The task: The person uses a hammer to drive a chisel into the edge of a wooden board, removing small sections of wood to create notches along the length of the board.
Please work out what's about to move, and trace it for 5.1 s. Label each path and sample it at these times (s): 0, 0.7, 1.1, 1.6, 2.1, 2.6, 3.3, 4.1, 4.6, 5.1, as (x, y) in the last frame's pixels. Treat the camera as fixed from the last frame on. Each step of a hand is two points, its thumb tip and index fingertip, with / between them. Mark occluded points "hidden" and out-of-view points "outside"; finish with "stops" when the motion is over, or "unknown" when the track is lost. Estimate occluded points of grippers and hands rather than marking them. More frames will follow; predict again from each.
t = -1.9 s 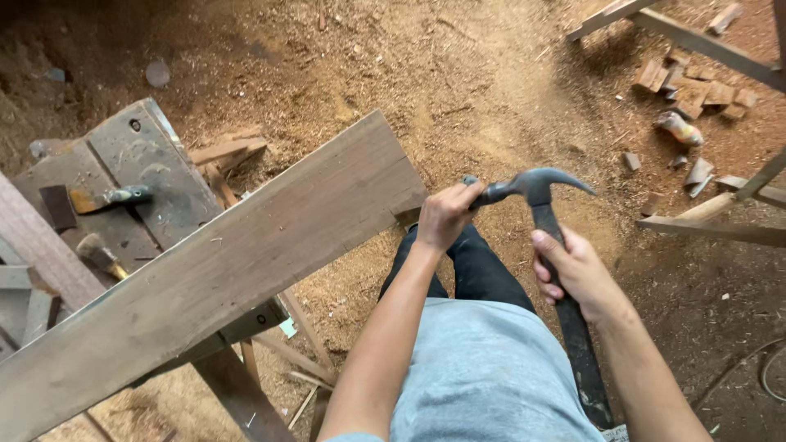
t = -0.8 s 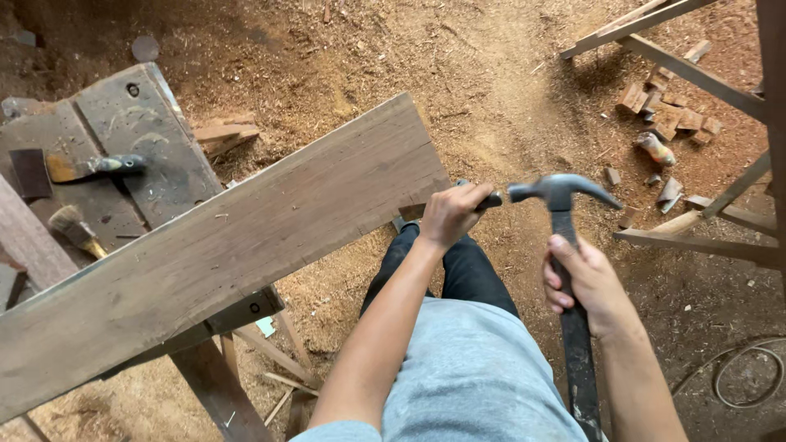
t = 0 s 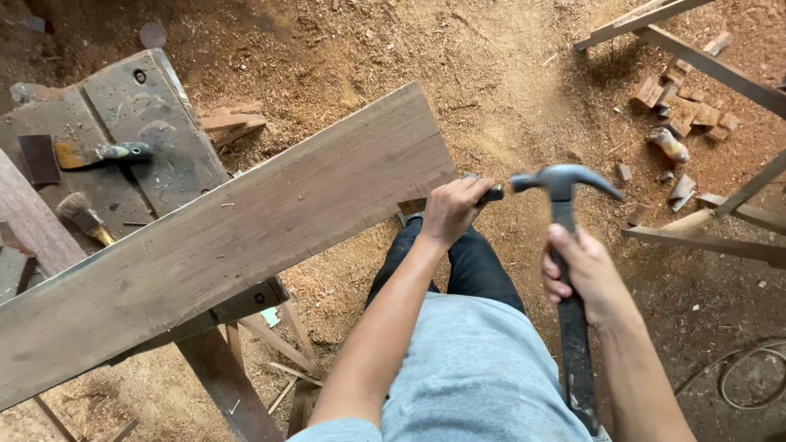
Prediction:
black claw hammer: (567, 263) (551, 264) (553, 269) (553, 266) (581, 267) (582, 262) (586, 269) (574, 264) (558, 265) (554, 251)
dark-handled chisel: (451, 200) (438, 203) (426, 210) (428, 211) (443, 205) (448, 205) (444, 207) (443, 208) (437, 205) (437, 201)
left hand: (485, 192)/(488, 181) (477, 197)/(478, 185) (465, 200)/(466, 187) (463, 203)/(463, 193) (486, 198)/(475, 187) (489, 200)/(488, 193) (489, 200)/(488, 192) (487, 201)/(481, 197) (479, 193)/(478, 186) (473, 188)/(471, 184)
right hand: (555, 230)/(558, 244) (535, 234)/(538, 247) (535, 237)/(536, 251) (536, 236)/(538, 253) (571, 242)/(565, 255) (562, 233)/(563, 247) (571, 244)/(569, 255) (555, 238)/(554, 251) (538, 236)/(541, 249) (533, 224)/(537, 238)

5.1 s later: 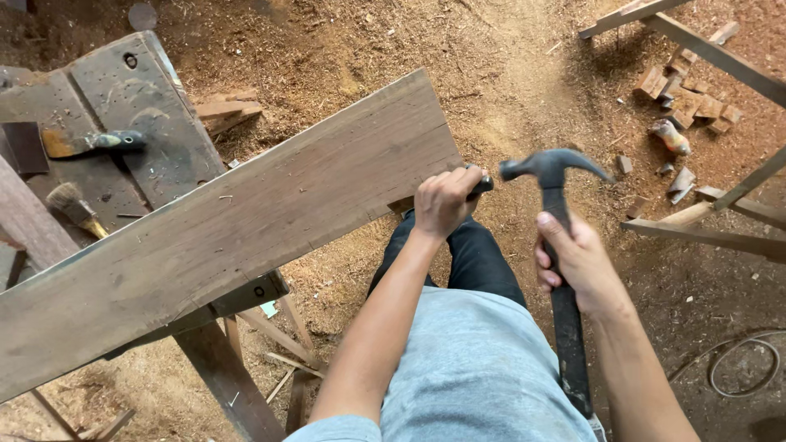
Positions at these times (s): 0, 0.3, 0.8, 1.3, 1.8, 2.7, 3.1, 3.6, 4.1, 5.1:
black claw hammer: (560, 247) (556, 249) (548, 262) (553, 264) (552, 260) (602, 247) (603, 239) (595, 234) (593, 224) (588, 219)
dark-handled chisel: (441, 195) (432, 201) (424, 208) (432, 205) (423, 206) (471, 182) (475, 182) (471, 178) (476, 170) (469, 173)
left hand: (478, 182)/(476, 178) (473, 186)/(469, 184) (466, 190)/(461, 188) (476, 186)/(471, 185) (466, 191)/(454, 194) (517, 175)/(511, 170) (519, 171)/(512, 166) (519, 162)/(509, 159) (521, 159)/(511, 151) (507, 157)/(503, 152)
right hand: (540, 220)/(543, 234) (537, 220)/(540, 233) (525, 232)/(528, 244) (535, 235)/(539, 252) (535, 235)/(535, 249) (592, 220)/(585, 233) (592, 210)/(590, 226) (579, 204)/(581, 221) (576, 193)/(578, 209) (567, 189)/(573, 205)

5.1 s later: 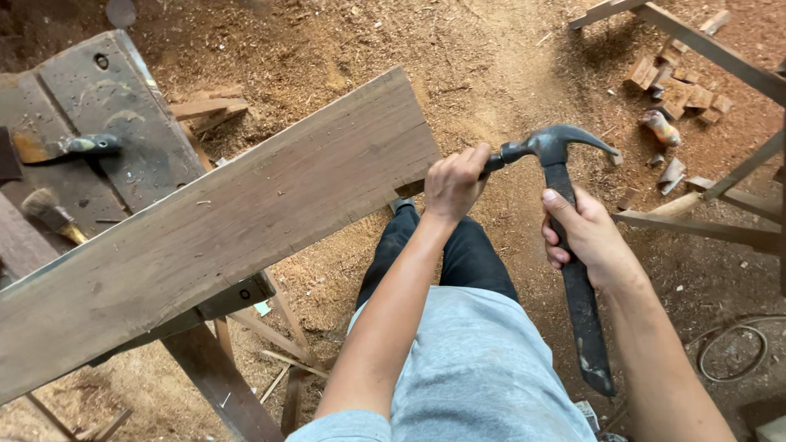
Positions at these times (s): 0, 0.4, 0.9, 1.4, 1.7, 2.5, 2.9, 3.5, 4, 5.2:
black claw hammer: (567, 225) (574, 225) (567, 232) (574, 226) (564, 234) (550, 244) (558, 251) (589, 239) (578, 230) (569, 252)
dark-handled chisel: (451, 176) (448, 177) (447, 178) (445, 179) (444, 183) (436, 187) (442, 191) (472, 170) (469, 170) (456, 185)
left hand: (489, 159)/(484, 154) (490, 162)/(484, 155) (484, 161)/(482, 154) (481, 164)/(475, 157) (482, 168)/(477, 162) (484, 178)/(474, 166) (488, 180)/(481, 170) (518, 157)/(507, 149) (510, 162)/(506, 148) (498, 177)/(488, 169)
right hand: (546, 193)/(552, 209) (555, 194)/(560, 209) (551, 199)/(553, 213) (558, 187)/(559, 204) (548, 195)/(548, 211) (531, 212)/(535, 227) (542, 215)/(544, 230) (579, 199)/(574, 217) (561, 195)/(563, 211) (552, 216)/(556, 232)

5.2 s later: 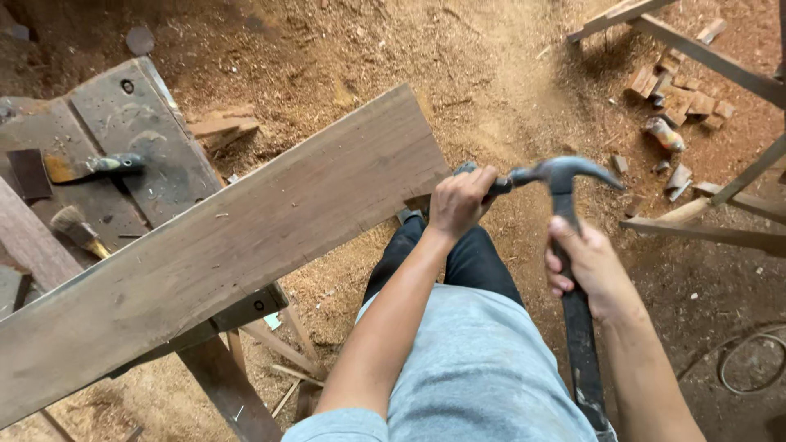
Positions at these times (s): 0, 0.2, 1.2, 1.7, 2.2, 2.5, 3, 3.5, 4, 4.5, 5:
black claw hammer: (570, 255) (579, 259) (562, 263) (550, 268) (589, 260) (577, 258) (578, 249) (568, 253) (568, 243) (573, 240) (557, 252)
dark-handled chisel: (458, 195) (450, 202) (435, 210) (433, 213) (451, 197) (452, 195) (453, 192) (452, 193) (452, 190) (447, 191) (443, 194)
left hand: (498, 186)/(488, 178) (491, 200)/(480, 191) (479, 199)/(468, 194) (477, 201)/(464, 194) (499, 187)/(492, 178) (494, 187)/(493, 177) (496, 182)/(489, 175) (497, 174)/(490, 173) (494, 174)/(484, 172) (490, 174)/(483, 173) (489, 176)/(478, 176)
right hand: (552, 221)/(556, 237) (564, 227)/(562, 243) (542, 235)/(544, 248) (530, 249)/(526, 258) (569, 242)/(567, 249) (562, 224)/(557, 246) (564, 216)/(558, 241) (557, 213)/(553, 233) (557, 204)/(553, 226) (555, 202)/(553, 227) (541, 213)/(541, 236)

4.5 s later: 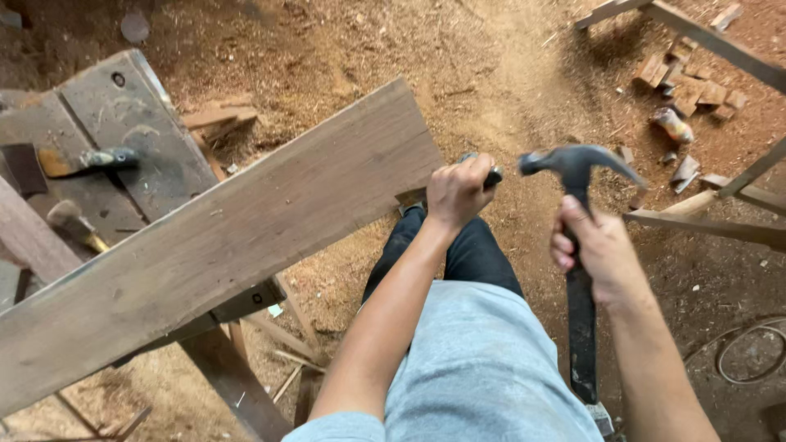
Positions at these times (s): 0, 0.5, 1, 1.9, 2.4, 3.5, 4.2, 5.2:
black claw hammer: (577, 241) (560, 252) (577, 234) (570, 224) (560, 225) (565, 244) (557, 247) (556, 254)
dark-handled chisel: (450, 188) (446, 191) (449, 184) (444, 184) (439, 188) (445, 193) (431, 202) (432, 205)
left hand: (494, 172)/(487, 170) (493, 174)/(482, 173) (490, 164)/(481, 169) (489, 163)/(480, 161) (488, 160)/(479, 160) (489, 172)/(478, 174) (478, 178)/(468, 177) (479, 185)/(474, 179)
right hand: (559, 202)/(557, 226) (545, 213)/(545, 236) (557, 194)/(553, 214) (549, 186)/(548, 209) (545, 185)/(544, 209) (551, 202)/(548, 224) (538, 208)/(538, 229) (541, 211)/(541, 234)

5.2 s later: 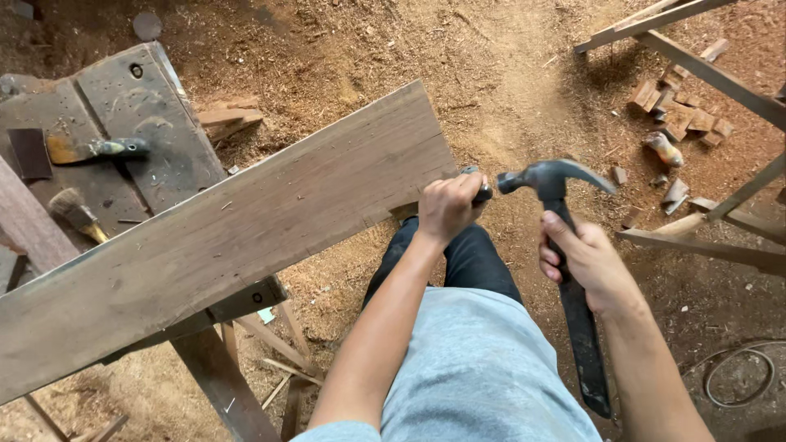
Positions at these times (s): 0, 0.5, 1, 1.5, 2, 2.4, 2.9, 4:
black claw hammer: (564, 254) (578, 254) (554, 257) (564, 256) (566, 259) (574, 251) (576, 262) (559, 271)
left hand: (489, 185)/(484, 179) (501, 186)/(493, 180) (489, 191)/(480, 185) (481, 192)/(469, 199) (494, 188)/(477, 200) (494, 188)/(483, 191) (501, 184)/(496, 181) (476, 193)/(472, 187)
right hand: (550, 211)/(549, 234) (558, 214)/(555, 237) (538, 218)/(537, 239) (549, 230)/(544, 248) (548, 239)/(549, 254) (553, 229)/(553, 248) (564, 222)/(561, 243) (539, 230)/(531, 240)

